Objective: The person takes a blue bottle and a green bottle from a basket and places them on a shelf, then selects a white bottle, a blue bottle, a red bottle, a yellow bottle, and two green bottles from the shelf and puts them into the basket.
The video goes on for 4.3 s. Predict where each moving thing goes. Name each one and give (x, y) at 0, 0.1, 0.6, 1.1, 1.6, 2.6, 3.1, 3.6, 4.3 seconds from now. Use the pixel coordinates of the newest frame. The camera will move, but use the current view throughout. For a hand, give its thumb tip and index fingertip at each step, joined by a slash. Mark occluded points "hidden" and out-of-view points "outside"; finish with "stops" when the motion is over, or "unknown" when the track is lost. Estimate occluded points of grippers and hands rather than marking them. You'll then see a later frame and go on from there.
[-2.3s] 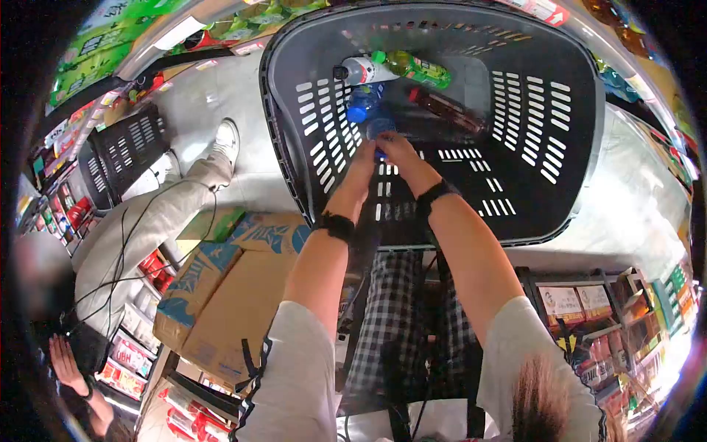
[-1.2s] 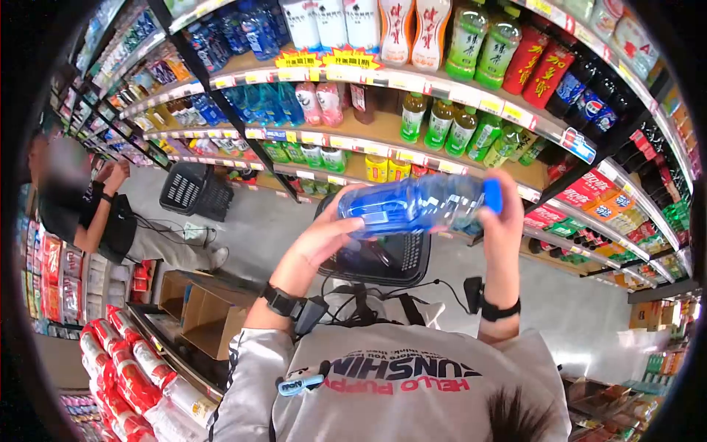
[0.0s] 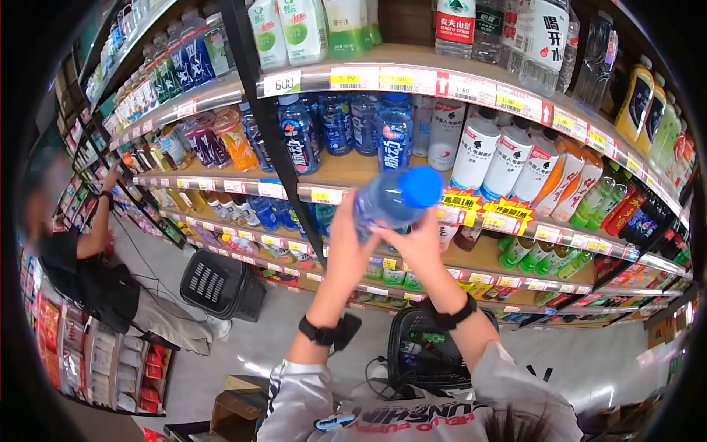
blue Mizone drink bottle: (392, 201) (366, 180) (348, 132) (361, 131) (362, 119) stops
left hand: (380, 231)/(353, 193) (358, 203)/(338, 172) (359, 165)/(348, 146) (367, 160)/(343, 141) (399, 349)/(396, 340) (431, 362)/(431, 364) (422, 366)/(422, 367) (421, 365)/(421, 367) (424, 360)/(425, 360)
right hand: (375, 229)/(410, 187) (355, 203)/(385, 160) (354, 171)/(373, 143) (364, 216)/(367, 193) (479, 364)/(480, 358) (458, 373)/(458, 370) (431, 367)/(432, 366) (427, 373)/(426, 372) (427, 371)/(426, 368)

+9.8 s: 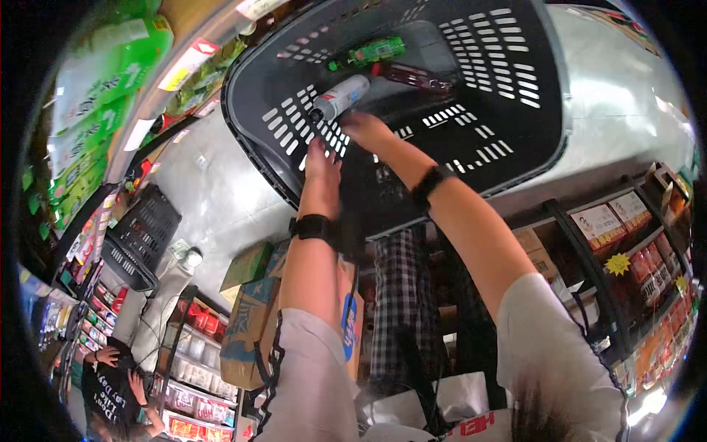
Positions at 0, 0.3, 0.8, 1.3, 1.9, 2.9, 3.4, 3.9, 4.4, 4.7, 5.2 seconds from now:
white bottle with black cap: (340, 97) (340, 96) (378, 142) outside hidden hidden hidden hidden hidden hidden hidden
left hand: (315, 135)/(317, 138) (303, 118)/(319, 118) (341, 137)/(356, 137) outside unknown
right hand: (342, 130)/(341, 117) (308, 122)/(308, 110) (369, 172)/(370, 160) unknown

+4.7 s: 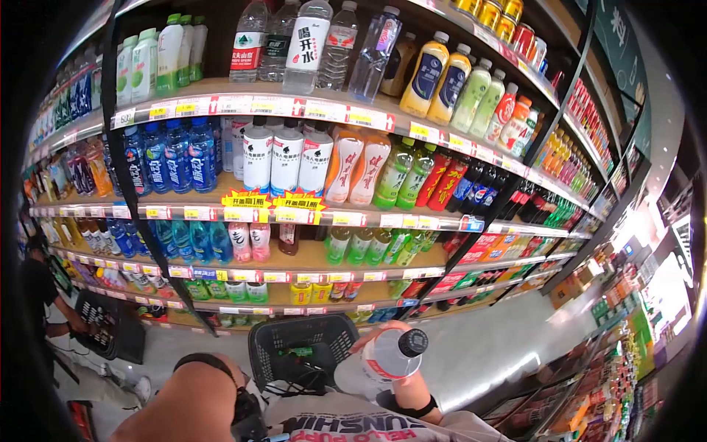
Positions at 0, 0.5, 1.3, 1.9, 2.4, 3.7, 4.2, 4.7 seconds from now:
white bottle with black cap: (381, 361) (319, 322) (205, 211) (221, 149) (231, 152) hidden hidden hidden
right hand: (403, 388)/(382, 325) (328, 348)/(342, 286) (259, 281)/(271, 241) (327, 316)/(326, 309) (328, 319)/(326, 315) (418, 345)/(412, 337) (393, 356)/(388, 350) (316, 367)/(316, 366)

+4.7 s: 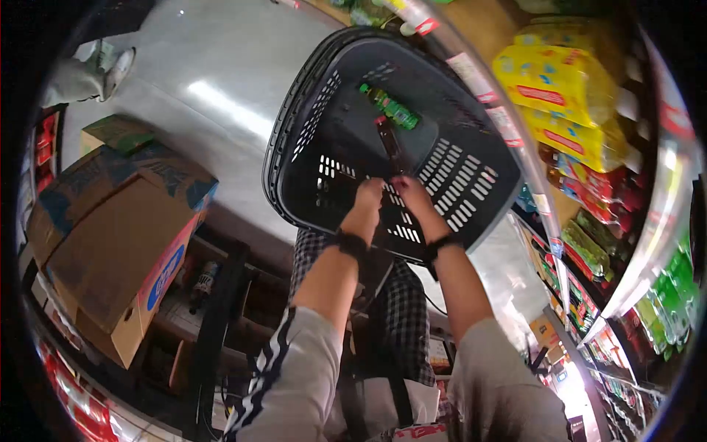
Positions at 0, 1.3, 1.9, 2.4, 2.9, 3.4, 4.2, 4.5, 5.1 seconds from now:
dark red drink bottle: (391, 146) (478, 201) hidden hidden hidden hidden hidden hidden hidden
green tea bottle: (391, 107) (391, 107) (391, 107) (391, 107) (391, 107) (383, 103) (395, 179) (483, 399) outside
left hand: (380, 180)/(383, 183) (423, 161)/(429, 153) unknown
right hand: (393, 187)/(394, 182) (459, 225)/(510, 187) unknown

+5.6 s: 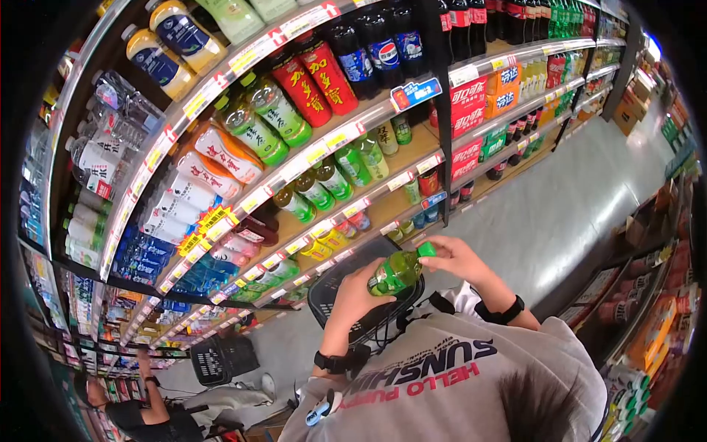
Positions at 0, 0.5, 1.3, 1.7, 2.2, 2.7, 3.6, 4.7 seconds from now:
green tea bottle: (398, 271) (376, 257) (405, 177) (418, 137) (411, 134) (409, 139) (399, 136) (399, 136)
left hand: (392, 299)/(383, 261) (360, 321)/(353, 254) (380, 208)/(370, 180) (428, 151)/(405, 139) (424, 141)/(408, 138) (389, 174)/(387, 174) (271, 283)/(274, 270) outside
right hand: (424, 261)/(418, 248) (403, 184)/(401, 197) (434, 148)/(434, 153) (428, 132)/(426, 124) (403, 121)/(400, 112) (403, 123)/(401, 117) (430, 56)/(416, 53) (413, 345)/(366, 348)

